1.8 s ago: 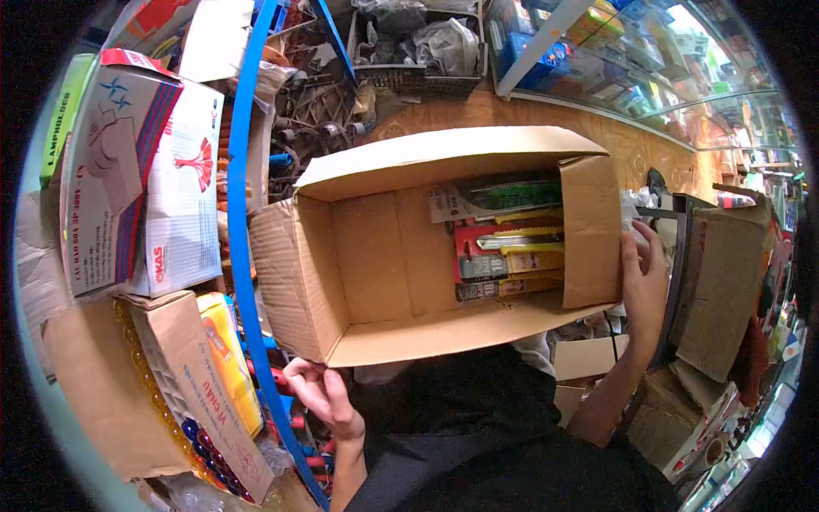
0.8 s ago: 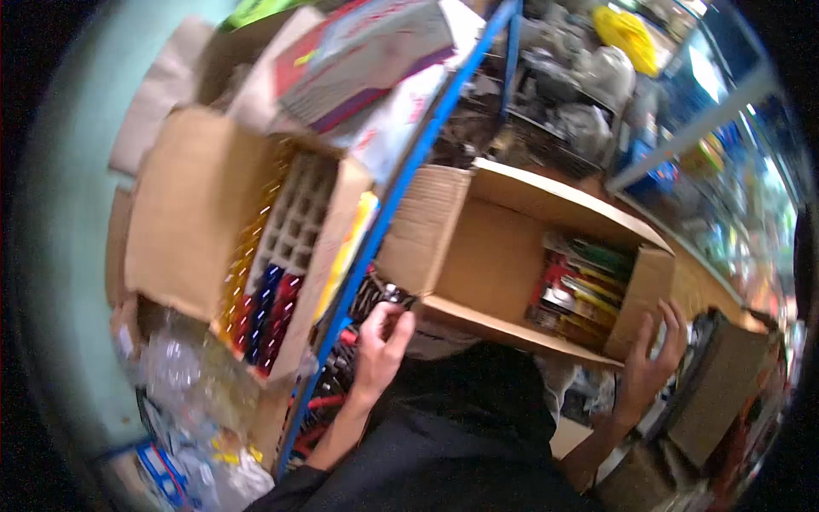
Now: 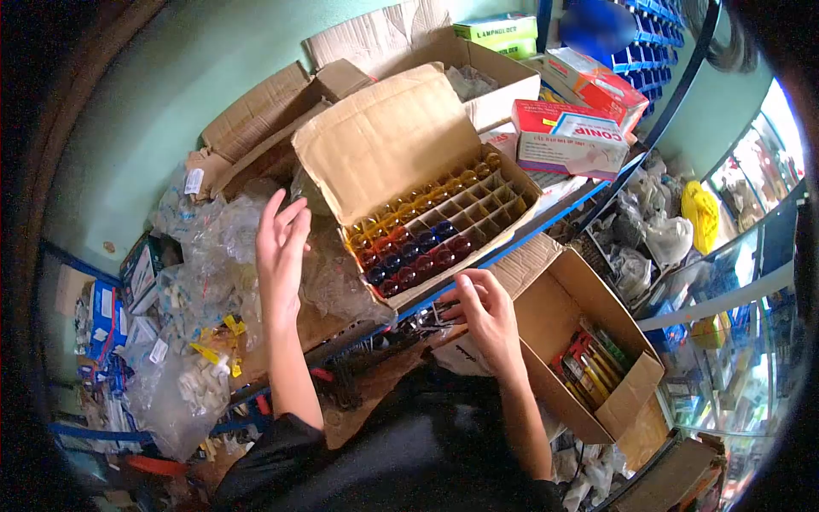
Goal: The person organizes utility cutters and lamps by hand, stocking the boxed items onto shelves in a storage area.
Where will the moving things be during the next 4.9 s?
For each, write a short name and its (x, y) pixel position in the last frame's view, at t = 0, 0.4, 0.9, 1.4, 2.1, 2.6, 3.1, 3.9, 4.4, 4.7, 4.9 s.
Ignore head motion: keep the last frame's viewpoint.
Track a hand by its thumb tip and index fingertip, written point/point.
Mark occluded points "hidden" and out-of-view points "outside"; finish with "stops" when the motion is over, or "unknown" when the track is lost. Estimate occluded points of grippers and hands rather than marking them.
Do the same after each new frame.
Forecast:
left hand: (304, 210)/(282, 190) (340, 228)/(346, 214) (406, 287)/(394, 256) (395, 270)/(396, 257) (406, 273)/(408, 259) (406, 273)/(409, 261) (400, 277)/(406, 269) (412, 288)/(409, 262) (415, 280)/(411, 263) (403, 276)/(400, 263) (406, 288)/(402, 275)
right hand: (458, 279)/(455, 277) (495, 286)/(491, 275) (505, 239)/(507, 207) (499, 221)/(502, 190) (491, 231)/(489, 196) (479, 245)/(483, 209) (480, 244)/(480, 213) (474, 258)/(478, 217) (475, 251)/(478, 220) (520, 210)/(530, 198) (524, 205)/(529, 204)

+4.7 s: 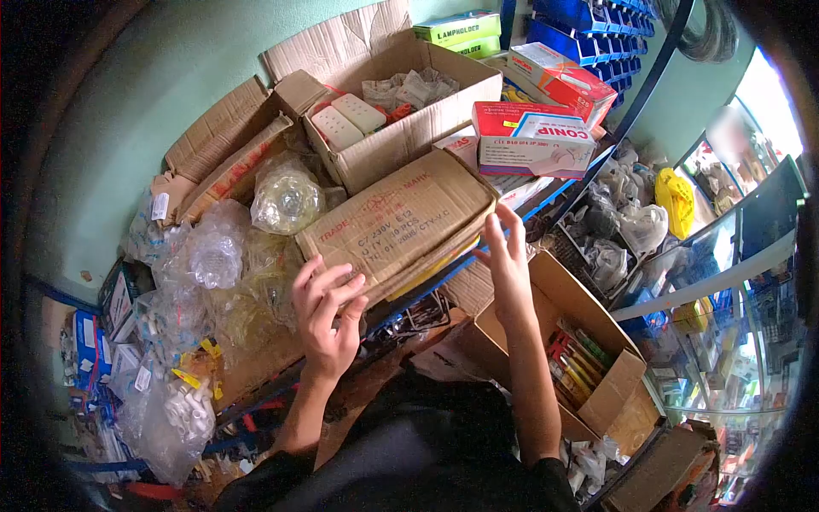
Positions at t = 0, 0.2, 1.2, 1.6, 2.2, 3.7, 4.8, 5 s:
small cardboard box of colored bulbs: (398, 228) (399, 231) (405, 244) (421, 255) (239, 214) (233, 152) stops
left hand: (365, 294)/(361, 281) (369, 306)/(365, 293) (333, 304)/(304, 271) (347, 338)/(340, 293) (178, 306)/(198, 283) (178, 172)/(177, 177) (339, 272)/(347, 258) (537, 427)/(551, 423)
right hand: (482, 218)/(494, 203) (486, 212)/(493, 208) (476, 238)/(487, 220) (505, 249)/(514, 225) (455, 263)/(477, 216) (442, 358)/(439, 322) (466, 379)/(467, 352) (474, 394)/(475, 372)

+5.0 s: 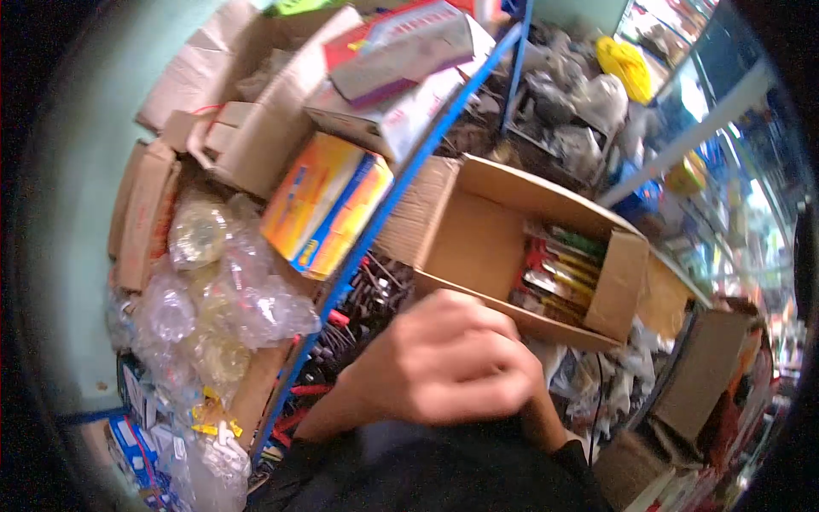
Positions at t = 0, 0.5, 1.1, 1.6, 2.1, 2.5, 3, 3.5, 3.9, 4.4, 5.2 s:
rust-red cloth: hidden (731, 430) (731, 430) (731, 430) (731, 430) (731, 430) (731, 430) (692, 334) (597, 244) (616, 214) (600, 217)
left hand: (496, 386)/(507, 382) (598, 419)/(603, 419) (512, 304)/(512, 240) (540, 212)/(542, 175) (532, 205)/(582, 204) (551, 227)/(536, 254) (529, 236)/(534, 255) (581, 291)/(590, 252) (557, 290)/(569, 236) (574, 247)/(590, 215) (527, 237)/(567, 231)
right hand: (447, 347)/(441, 321) (520, 343)/(517, 318) (616, 315)/(610, 279) (559, 267)/(556, 195) (660, 275)/(637, 230) (683, 312)/(660, 352) (726, 415)/(752, 436) (698, 341)/(709, 338) (611, 229)/(620, 221) (614, 207)/(626, 203) (608, 210)/(612, 200)

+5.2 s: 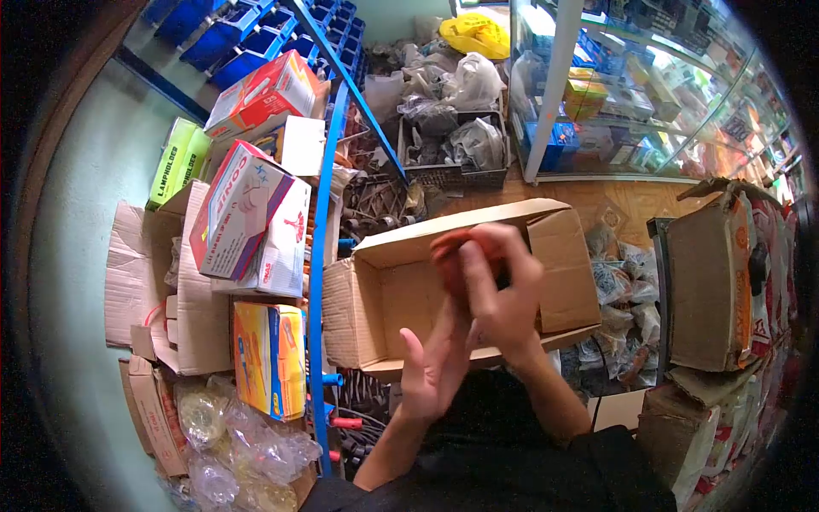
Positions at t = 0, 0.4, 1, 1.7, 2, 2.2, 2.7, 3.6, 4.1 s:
rust-red cloth: (461, 259) (442, 290) (444, 310) (439, 307) (484, 298) (481, 292) (478, 297) (485, 298) (497, 295)
left hand: (396, 327)/(454, 278) (416, 335)/(440, 279) (439, 311)/(439, 304) (412, 303)/(402, 285) (430, 460)/(451, 453) outside outside (364, 499)/(406, 480) (368, 509)/(430, 478)
right hand: (464, 248)/(463, 234) (446, 275)/(454, 262) (466, 286)/(462, 279) (474, 283)/(461, 282) (504, 269)/(488, 258) (509, 260)/(495, 253) (499, 266)/(489, 261) (512, 266)/(494, 251) (527, 269)/(514, 253)

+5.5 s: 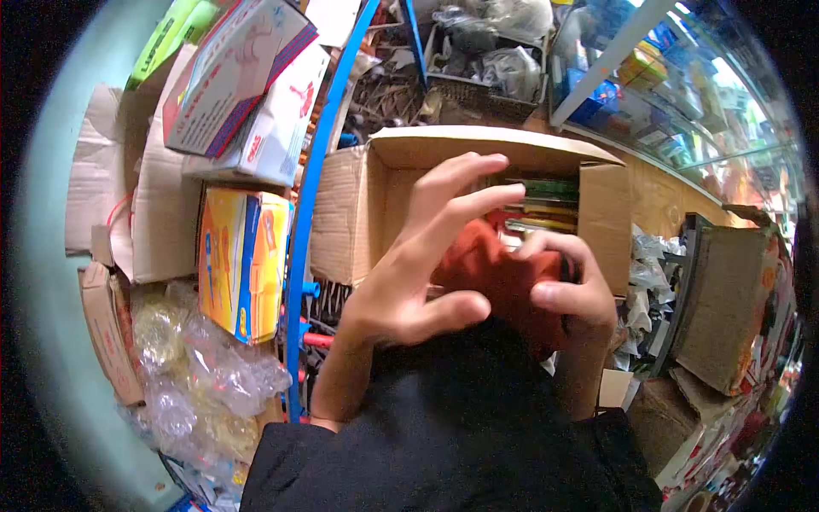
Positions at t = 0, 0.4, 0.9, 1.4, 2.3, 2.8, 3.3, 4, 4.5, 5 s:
rust-red cloth: (502, 284) (534, 280) (508, 252) (505, 240) (637, 268) (629, 268) (477, 222) (494, 335) (570, 234) (434, 220)
green utility cutter in white-backed blister pack: (537, 189) (537, 189) (537, 189) (537, 189) (547, 192) (493, 193) (440, 209) (400, 223) (407, 234) (427, 255)
left hand: (493, 318)/(519, 209) (491, 285)/(499, 245) (490, 232)/(496, 200) (473, 253)/(465, 198) (534, 218)/(551, 179) (488, 199)/(488, 160) (429, 217)/(456, 181) (355, 201)/(391, 173) (371, 211)/(427, 199) (410, 260)/(436, 200)
right hand: (535, 295)/(519, 267) (571, 264)/(559, 205) (552, 221)/(529, 175) (519, 286)/(546, 205) (665, 292)/(652, 246) (647, 288)/(643, 248) (442, 302)/(463, 218) (482, 302)/(482, 280) (662, 264)/(601, 168) (400, 299)/(389, 228)

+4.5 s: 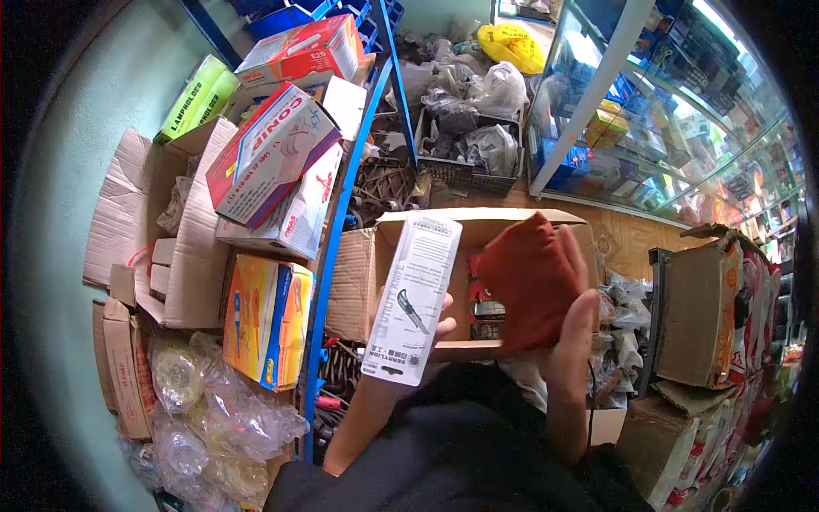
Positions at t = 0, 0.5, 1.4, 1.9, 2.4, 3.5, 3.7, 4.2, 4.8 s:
rust-red cloth: (529, 282) (434, 285) (454, 258) (469, 270) (461, 275) (457, 264) (435, 308) (448, 280) (465, 248)
green utility cutter in white-backed blister pack: (412, 298) (428, 312) (440, 324) (447, 317) (455, 310) (438, 316) (415, 300) (430, 303) (447, 321)
left hand: (384, 281)/(427, 271) (417, 316)/(434, 270) (423, 304)/(444, 275) (441, 309)/(438, 268) (454, 296)/(442, 250) (411, 291)/(440, 273) (388, 281)/(432, 280) (406, 283)/(442, 276) (446, 310)/(452, 282)
right hand: (593, 288)/(549, 233) (410, 346)/(402, 291) (442, 292)/(439, 250) (462, 281)/(468, 244) (451, 285)/(459, 245) (448, 292)/(446, 264) (433, 341)/(427, 316) (444, 313)/(441, 284) (460, 283)/(456, 249)

